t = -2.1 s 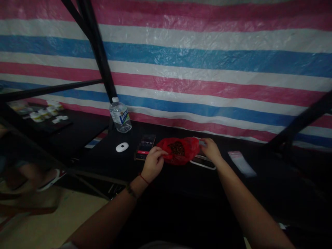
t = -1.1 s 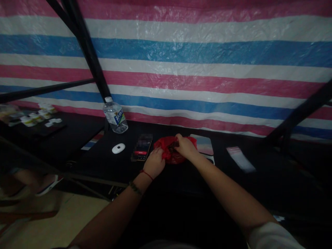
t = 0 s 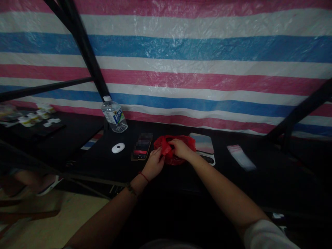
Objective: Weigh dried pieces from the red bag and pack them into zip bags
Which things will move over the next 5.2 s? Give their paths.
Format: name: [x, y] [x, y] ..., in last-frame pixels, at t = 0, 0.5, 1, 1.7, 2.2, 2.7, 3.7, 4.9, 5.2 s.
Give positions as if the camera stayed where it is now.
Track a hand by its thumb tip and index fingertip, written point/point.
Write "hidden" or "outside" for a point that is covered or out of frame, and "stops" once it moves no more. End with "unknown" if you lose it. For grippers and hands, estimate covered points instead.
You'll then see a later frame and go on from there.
small clump of brown dried pieces: hidden hidden hidden hidden hidden hidden hidden [182, 137] [202, 131]
left hand: [163, 156]/[167, 147] [162, 155]/[167, 146] [160, 152]/[163, 144] [162, 155]/[165, 146] [162, 157]/[161, 153] [164, 154]/[164, 151] [160, 156]/[161, 157] stops
right hand: [170, 151]/[166, 149] [169, 152]/[164, 145] [172, 149]/[171, 142] [172, 148]/[172, 141] [175, 151]/[171, 147] [172, 153]/[166, 149] [175, 148]/[173, 140] [183, 141]/[184, 128] [200, 136]/[201, 129]

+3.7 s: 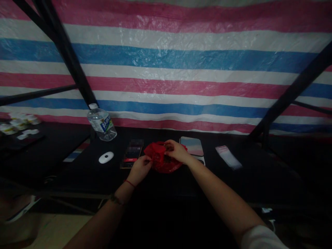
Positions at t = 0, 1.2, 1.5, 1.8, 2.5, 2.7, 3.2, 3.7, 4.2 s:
red plastic bag of dried pieces: [162, 157] [163, 157] [165, 156] [164, 155] [167, 153] [167, 153] [162, 153] [163, 155] [163, 155]
small clump of brown dried pieces: hidden [172, 142] [191, 135] [196, 142] [194, 142] [194, 142] [194, 142] [195, 141] [206, 140]
left hand: [151, 162]/[152, 163] [151, 162]/[152, 163] [151, 162]/[151, 164] [146, 159]/[146, 160] [174, 175]/[179, 175] [177, 174]/[182, 175] [165, 164]/[163, 148] [200, 186]/[203, 177] [213, 187]/[204, 165]
right hand: [165, 153]/[164, 145] [173, 146]/[173, 133] [190, 140]/[190, 133] [194, 145]/[196, 139] [198, 149]/[198, 147] [199, 149]/[197, 150] [167, 150]/[166, 150] [192, 146]/[191, 131] [203, 142]/[205, 129]

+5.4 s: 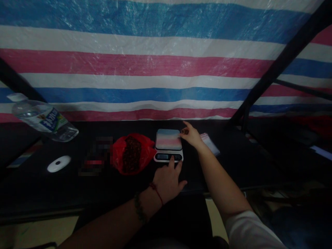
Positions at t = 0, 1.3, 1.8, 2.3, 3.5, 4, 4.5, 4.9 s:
red plastic bag of dried pieces: [132, 154] [133, 154] [127, 155] [130, 155] [131, 154] [131, 154] [131, 154] [135, 136]
small clump of brown dried pieces: [184, 131] [144, 135] [133, 140] [143, 132] [169, 133] stops
left hand: [186, 183]/[182, 162] [122, 153]/[112, 140] [102, 153]/[97, 139] [106, 155]/[104, 143] [138, 196]/[137, 203] [139, 191]/[138, 199] [131, 170]/[133, 158] [132, 151]/[133, 144]
right hand: [180, 135]/[182, 122] [142, 143]/[143, 126] [130, 147]/[127, 130] [141, 139]/[140, 124] [185, 128]/[184, 127] [183, 130]/[181, 130] [185, 130]/[182, 130] [188, 127]/[186, 126]

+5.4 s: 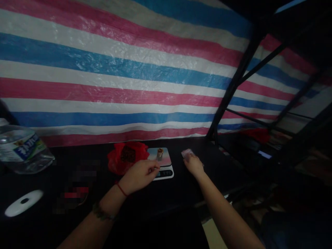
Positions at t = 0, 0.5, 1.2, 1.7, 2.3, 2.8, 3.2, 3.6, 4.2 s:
small clear zip bag: [188, 154] [188, 155] [152, 154] [146, 156] [146, 157] [146, 157] [145, 159] [144, 161] [149, 167]
left hand: [158, 170]/[159, 174] [160, 171]/[160, 174] [147, 159]/[146, 148] [138, 153]/[137, 148] [135, 151]/[134, 147] [137, 151]/[136, 149] [136, 152]/[135, 153] unknown
right hand: [185, 160]/[186, 157] [185, 159]/[187, 155] [153, 147]/[153, 146] [153, 155]/[154, 157] [153, 156]/[158, 159] [153, 157]/[154, 161] [152, 160]/[155, 163] [149, 161]/[153, 165] [148, 163]/[152, 166]

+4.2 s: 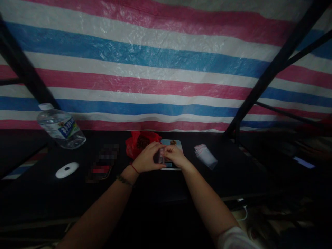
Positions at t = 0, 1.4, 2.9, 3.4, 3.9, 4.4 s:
small clear zip bag: [161, 156] [150, 174] [150, 168] [147, 160] [152, 170] [154, 155]
left hand: [165, 166]/[166, 148] [153, 179]/[151, 168] [149, 166]/[148, 173] [150, 166]/[150, 174] [157, 180]/[161, 160] [160, 163]/[162, 151]
right hand: [161, 151]/[165, 155] [162, 152]/[161, 155] [153, 166]/[156, 169] [155, 165]/[149, 165] [153, 173]/[151, 170] [171, 148]/[172, 143]

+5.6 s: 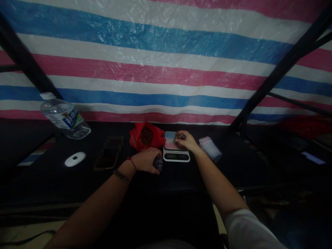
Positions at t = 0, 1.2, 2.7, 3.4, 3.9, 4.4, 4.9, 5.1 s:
small clump of brown dried pieces: [180, 136] [181, 136] [162, 144] hidden hidden hidden hidden hidden
small clear zip bag: [158, 163] [158, 159] [157, 146] [157, 157] [154, 156] [153, 156] stops
left hand: [158, 174]/[162, 158] [161, 167]/[162, 159] [162, 153]/[161, 140] [161, 163]/[164, 159] [158, 162]/[159, 160] stops
right hand: [176, 140]/[177, 134] [177, 140]/[178, 134] [165, 146]/[157, 142] [148, 136]/[145, 133] [149, 140]/[144, 140] [148, 143]/[142, 140] [147, 145]/[144, 145] [147, 145]/[143, 145]

